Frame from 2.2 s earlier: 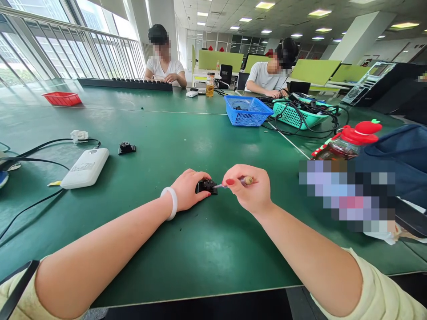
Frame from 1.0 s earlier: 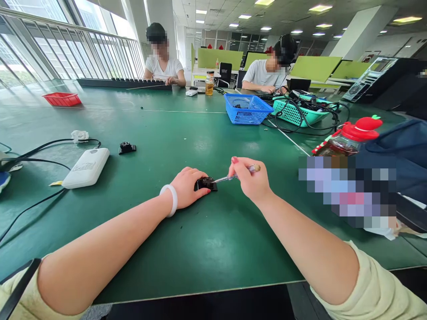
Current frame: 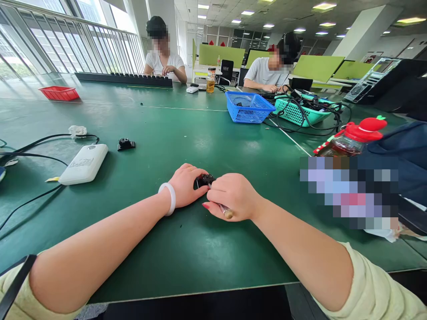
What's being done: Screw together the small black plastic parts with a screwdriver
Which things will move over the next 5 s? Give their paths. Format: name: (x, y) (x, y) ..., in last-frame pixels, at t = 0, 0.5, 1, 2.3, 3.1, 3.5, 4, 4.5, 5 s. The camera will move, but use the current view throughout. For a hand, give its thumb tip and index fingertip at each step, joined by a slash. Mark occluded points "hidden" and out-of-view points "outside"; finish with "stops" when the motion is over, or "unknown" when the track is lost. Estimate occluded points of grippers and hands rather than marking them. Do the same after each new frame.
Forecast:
small clear-handled screwdriver: (222, 206) (238, 170) (235, 175) (233, 188) (229, 200) (236, 179) (234, 177) (240, 165) (228, 174)
left hand: (207, 188)/(208, 177) (208, 186)/(209, 177) (207, 185)/(205, 177) (207, 186)/(210, 178) (206, 185)/(210, 175) (207, 186)/(209, 164) (206, 189)/(210, 163) stops
right hand: (207, 200)/(219, 205) (237, 150)/(234, 172) (235, 157)/(231, 180) (223, 176)/(231, 197) (213, 197)/(220, 201) (224, 170)/(230, 183) (231, 162)/(228, 183) (246, 144)/(237, 168) (210, 175)/(219, 181)

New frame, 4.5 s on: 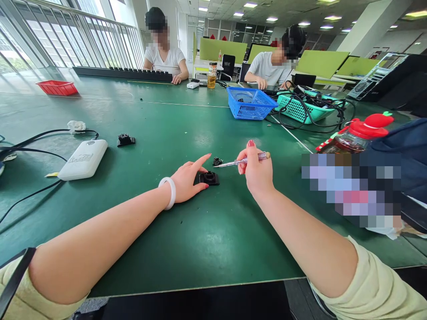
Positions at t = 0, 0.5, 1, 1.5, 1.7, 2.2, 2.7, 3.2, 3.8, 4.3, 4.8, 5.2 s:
small clear-handled screwdriver: (242, 161) (229, 169) (233, 159) (244, 148) (241, 149) (233, 156) (240, 153) (241, 153) (242, 154) (240, 154) stops
square black plastic housing: (209, 178) (209, 180) (210, 179) (209, 179) (209, 179) (209, 177) hidden hidden (123, 155) (120, 157) stops
flat black plastic frame: hidden hidden hidden (201, 163) (194, 175) hidden hidden hidden hidden (111, 167) stops
left hand: (206, 184)/(210, 155) (207, 186)/(212, 157) (206, 184)/(212, 156) (195, 169)/(202, 153) (194, 177)/(197, 166) (217, 184)/(215, 161) (192, 175)/(201, 164) unknown
right hand: (248, 139)/(238, 164) (211, 170)/(219, 177) (230, 157)/(231, 150) (244, 147)/(253, 145) (240, 149)/(246, 146) (232, 154)/(237, 151) (241, 148)/(247, 147) (242, 148)/(247, 146) (243, 148)/(249, 145) (242, 148)/(247, 146) stops

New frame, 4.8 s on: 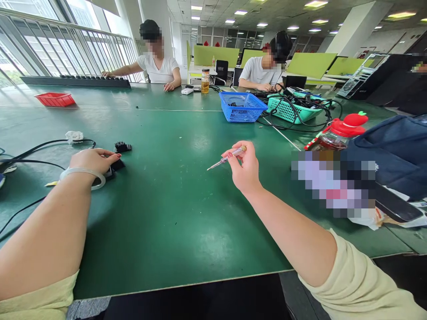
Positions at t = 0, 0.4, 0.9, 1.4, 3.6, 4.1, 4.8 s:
square black plastic housing: (117, 165) (120, 165) (117, 163) (117, 163) (121, 158) (122, 160) (208, 183)
left hand: (123, 156)/(114, 159) (124, 156)/(114, 156) (111, 150)/(109, 152) (112, 155)/(118, 147) (122, 160)/(121, 151) (125, 163)/(119, 155) (208, 188)/(211, 174)
right hand: (227, 152)/(233, 149) (227, 152)/(233, 149) (228, 152)/(233, 149) (227, 152)/(233, 150) (227, 152)/(232, 149) (226, 153)/(231, 150) (229, 155)/(237, 158)

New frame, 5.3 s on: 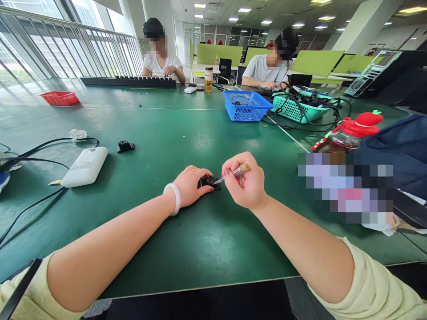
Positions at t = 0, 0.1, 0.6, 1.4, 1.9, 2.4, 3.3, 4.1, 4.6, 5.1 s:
small clear-handled screwdriver: (232, 174) (232, 175) (233, 169) (240, 166) (239, 165) (240, 165) (235, 165) (238, 166) (233, 178) (229, 185)
right hand: (226, 172)/(233, 174) (225, 173)/(232, 175) (227, 169)/(235, 168) (246, 143)/(248, 156) (246, 147)/(252, 153) (247, 147)/(253, 153) (241, 145)/(245, 156) (242, 141)/(244, 155) (219, 171)/(226, 181) (210, 180)/(219, 191)

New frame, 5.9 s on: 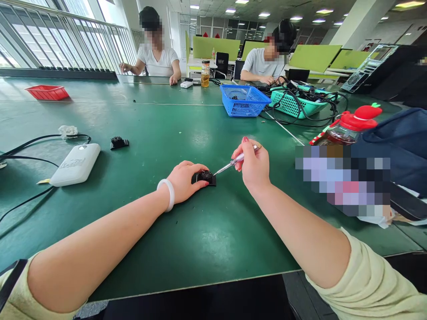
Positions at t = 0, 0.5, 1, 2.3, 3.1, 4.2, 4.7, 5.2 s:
small clear-handled screwdriver: (236, 161) (234, 160) (230, 161) (235, 164) (232, 154) (217, 161) (213, 166) (222, 159)
right hand: (242, 135)/(238, 158) (239, 143)/(240, 154) (233, 143)/(235, 152) (239, 135)/(241, 147) (230, 144)/(235, 142) (213, 162)/(209, 143) (215, 165)/(204, 152) (220, 158)/(215, 148)

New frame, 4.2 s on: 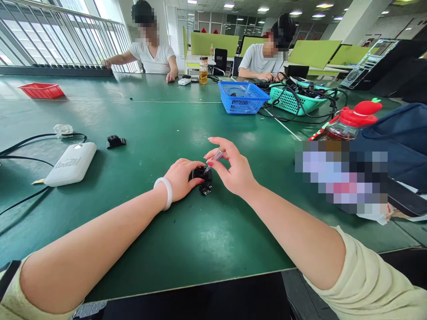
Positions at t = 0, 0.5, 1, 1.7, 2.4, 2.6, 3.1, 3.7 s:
small clear-handled screwdriver: (215, 159) (211, 164) (219, 157) (232, 154) (238, 151) (236, 152) (232, 155) (229, 157)
square black plastic housing: (202, 174) (201, 174) (203, 173) (199, 170) (203, 177) (184, 167) (152, 161) (107, 153)
flat black plastic frame: hidden hidden hidden (185, 162) (172, 171) (153, 167) hidden hidden
left hand: (202, 179)/(204, 167) (200, 178)/(204, 168) (202, 176)/(205, 167) (183, 166)/(186, 157) (206, 179)/(210, 172) (187, 166)/(188, 164) (119, 147)/(114, 144) (104, 146)/(107, 141)
right hand: (211, 160)/(206, 141) (213, 163)/(201, 150) (217, 155)/(213, 145) (234, 149)/(232, 142) (242, 141)/(242, 133) (240, 142)/(240, 134) (233, 145)/(231, 138) (231, 146)/(229, 139)

